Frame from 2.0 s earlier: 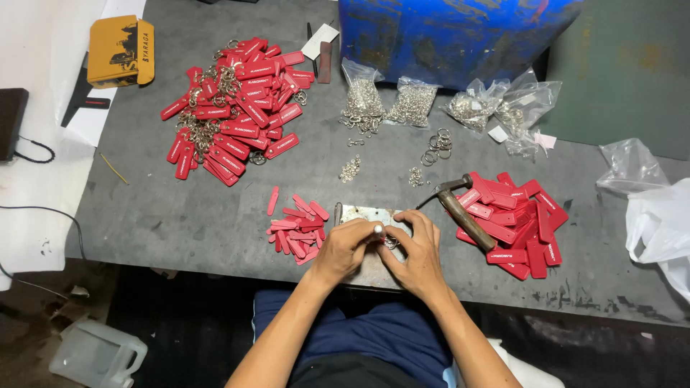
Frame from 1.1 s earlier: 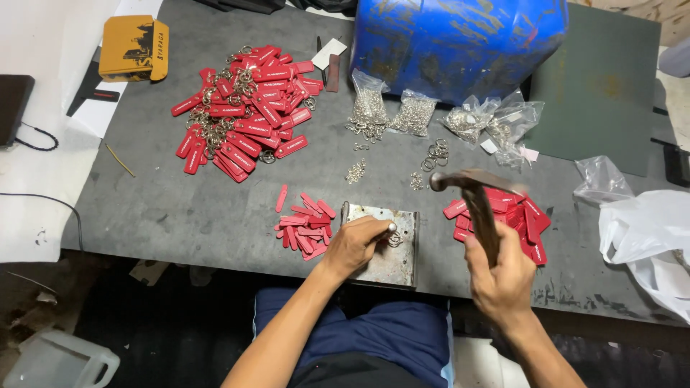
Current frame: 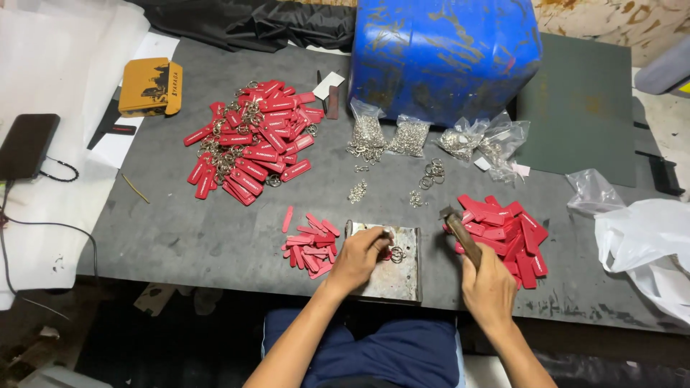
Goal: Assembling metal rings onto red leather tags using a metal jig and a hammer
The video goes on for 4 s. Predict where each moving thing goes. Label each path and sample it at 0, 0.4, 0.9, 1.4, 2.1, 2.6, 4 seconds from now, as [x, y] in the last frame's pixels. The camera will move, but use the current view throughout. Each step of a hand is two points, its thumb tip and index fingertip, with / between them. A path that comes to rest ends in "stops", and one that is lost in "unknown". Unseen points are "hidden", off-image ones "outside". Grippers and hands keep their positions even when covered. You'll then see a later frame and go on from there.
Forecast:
hammer with wooden handle: [464, 239] [454, 227] stops
metal rivet punch: [383, 238] [338, 206] [333, 217] stops
red leather tag with key ring: [384, 255] [372, 254] [388, 261] [394, 274] [397, 276] [389, 276] [257, 154]
left hand: [385, 240]/[384, 244] [343, 210]/[338, 206] [391, 258]/[383, 263] [400, 268]/[405, 273] [400, 269]/[403, 273] [389, 267]/[396, 271] [225, 143]/[223, 146]
right hand: [467, 260]/[475, 249] [428, 249]/[434, 242] [407, 254]/[405, 253] [413, 261]/[408, 263] [413, 264]/[410, 274] [421, 252]/[404, 240] [280, 145]/[288, 142]

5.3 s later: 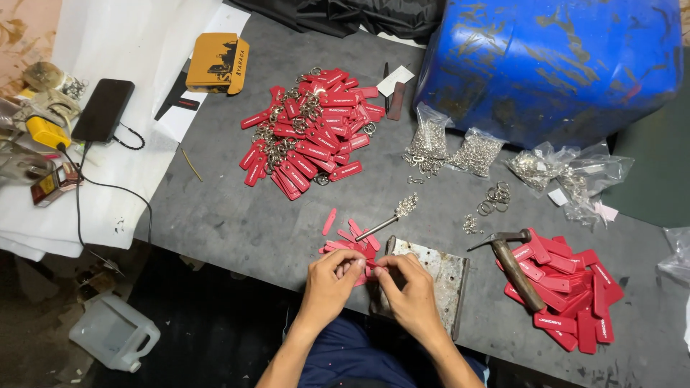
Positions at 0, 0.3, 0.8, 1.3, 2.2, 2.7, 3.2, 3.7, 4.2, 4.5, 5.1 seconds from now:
small red leather strip: [368, 269] [402, 291] [425, 308] [427, 304] [438, 320] [432, 313] [378, 279] [389, 280] [435, 290] stops
left hand: [362, 262]/[365, 262] [396, 288]/[397, 287] [422, 305]/[422, 309] [418, 303]/[418, 309] [432, 312]/[430, 316] [427, 309]/[428, 313] [375, 274]/[377, 278] [385, 281]/[388, 288] [435, 289]/[438, 288] [424, 282]/[429, 272] [419, 276]/[424, 272]
right hand: [379, 269]/[378, 268] [408, 293]/[407, 297] [430, 306]/[431, 305] [441, 306]/[435, 301] [443, 319]/[436, 323] [422, 324]/[426, 311] [392, 297]/[418, 258] [413, 339]/[422, 304] [461, 316]/[455, 311] [508, 302]/[517, 286] [479, 303]/[490, 295]

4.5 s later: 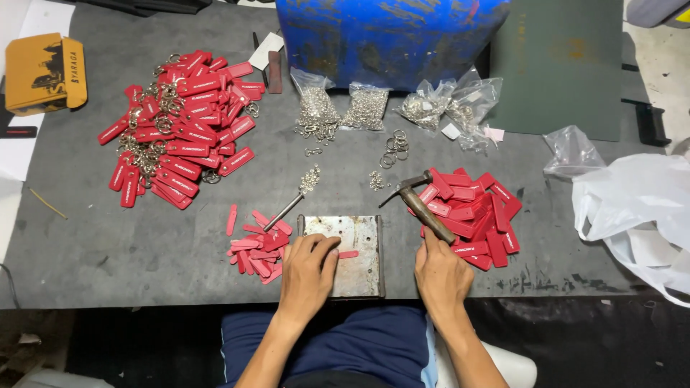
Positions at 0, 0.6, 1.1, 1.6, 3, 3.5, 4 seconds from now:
small red leather strip: [346, 254] [346, 254] [342, 255] [338, 256] [321, 273] [322, 269] [329, 254]
red leather tag with white lettering: hidden [399, 253] [335, 259] [302, 275] [306, 285] [304, 282] [310, 269]
left hand: [335, 252]/[338, 241] [323, 249]/[329, 243] [313, 262]/[317, 260] [303, 272]/[311, 275] [313, 282]/[319, 279] [307, 280]/[314, 276] [313, 267]/[320, 263]
right hand: [424, 245]/[428, 227] [390, 256]/[397, 245] [351, 268]/[350, 264] [343, 260]/[343, 248] [324, 269]/[322, 270] [350, 246]/[348, 242] [388, 198]/[390, 197]

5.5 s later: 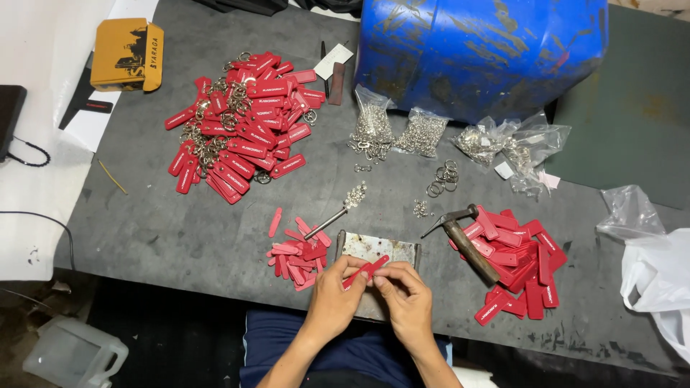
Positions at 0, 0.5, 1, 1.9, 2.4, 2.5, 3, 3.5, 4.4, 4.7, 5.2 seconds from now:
small red leather strip: [379, 263] [381, 271] [383, 274] [371, 248] [367, 237] [368, 236] [351, 232] [349, 236] [361, 283] [367, 289] [376, 294]
red leather tag with white lettering: [358, 276] [361, 283] [364, 283] [352, 264] [348, 253] [347, 252] [333, 249] [331, 253] [346, 288] [352, 293] [361, 297]
metal key ring: hidden hidden hidden [441, 186] [382, 227] [369, 236] [343, 232] [341, 234] hidden hidden hidden
small metal clasp: hidden hidden hidden hidden hidden hidden [360, 166] [358, 227] [371, 271] [376, 285] [396, 290]
left hand: [364, 273]/[368, 271] [366, 283]/[366, 278] [360, 284]/[370, 277] [356, 259]/[363, 269] [350, 248]/[357, 257] [350, 247]/[358, 253] [336, 244]/[343, 249] [334, 248]/[342, 255] [355, 282]/[360, 296] [361, 290]/[362, 305] [370, 292]/[370, 309]
right hand: [376, 278]/[374, 274] [373, 283]/[371, 281] [373, 280]/[382, 264] [438, 192]/[440, 188] [388, 220]/[384, 221] [373, 230]/[368, 229] [364, 169]/[367, 164] [361, 224]/[361, 225] [366, 282]/[369, 281] [371, 287]/[367, 276] [381, 291]/[376, 289]

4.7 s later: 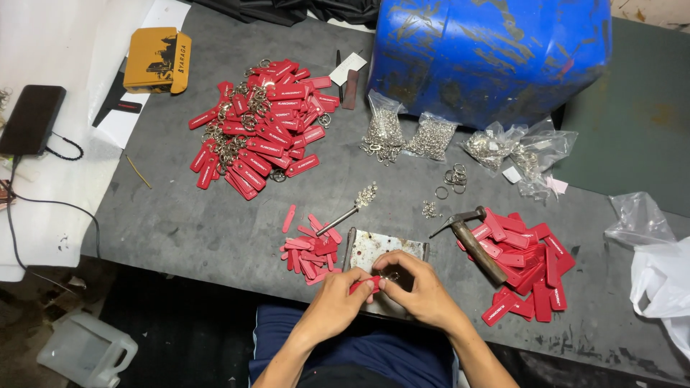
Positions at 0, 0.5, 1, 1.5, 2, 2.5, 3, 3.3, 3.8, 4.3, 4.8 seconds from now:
small red leather strip: [376, 282] [384, 288] [384, 281] [382, 280] [386, 278] [386, 277] [382, 277] [382, 279] [379, 276] [380, 277] [389, 271]
red leather tag with white lettering: [362, 286] [370, 291] [373, 283] [370, 281] [374, 278] [374, 278] [372, 278] [372, 280] [370, 278] [372, 278] [380, 272]
small metal clasp: [385, 279] [404, 285] [401, 285] [398, 278] [402, 278] [404, 278] hidden hidden hidden hidden hidden
left hand: [370, 283]/[371, 298] [379, 286]/[379, 302] [376, 279]/[368, 277] [375, 278]/[366, 274] [378, 277]/[368, 269] [378, 275]/[369, 270] [377, 277]/[368, 270] [375, 278]/[367, 272] [376, 278]/[367, 271] [373, 277]/[367, 272] [373, 277]/[376, 278]
right hand: [381, 280]/[377, 270] [389, 285]/[385, 284] [390, 280]/[384, 273] [385, 279]/[396, 273] [388, 209]/[388, 207] [378, 184]/[380, 183] [386, 270]/[387, 274] [387, 276]/[389, 278] [384, 278]/[387, 281] [391, 273]/[395, 274] [398, 276]/[393, 271]

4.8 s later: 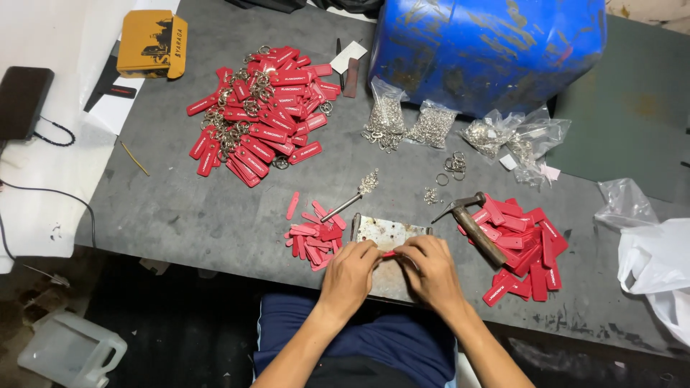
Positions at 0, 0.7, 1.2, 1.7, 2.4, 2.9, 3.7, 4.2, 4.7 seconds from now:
hammer with wooden handle: [473, 232] [473, 232] [473, 232] [473, 232] [555, 298] outside [468, 240] stops
metal rivet punch: [341, 208] [343, 205] [385, 238] [395, 246] [395, 245] [395, 242] [344, 198] [342, 208] [342, 208]
left hand: [376, 259]/[380, 260] [340, 213]/[336, 207] [389, 245]/[393, 242] [384, 247]/[398, 246] [374, 248]/[393, 244] [377, 245]/[393, 240] [344, 206]/[333, 212] [392, 253]/[386, 250] [400, 264]/[409, 262]
right hand: [401, 257]/[396, 252] [390, 263]/[392, 253] [392, 258]/[393, 247] [411, 249]/[417, 233] [504, 296]/[492, 305] [582, 368]/[535, 367] [467, 258]/[480, 237] [405, 255]/[403, 255] [414, 261]/[406, 260]

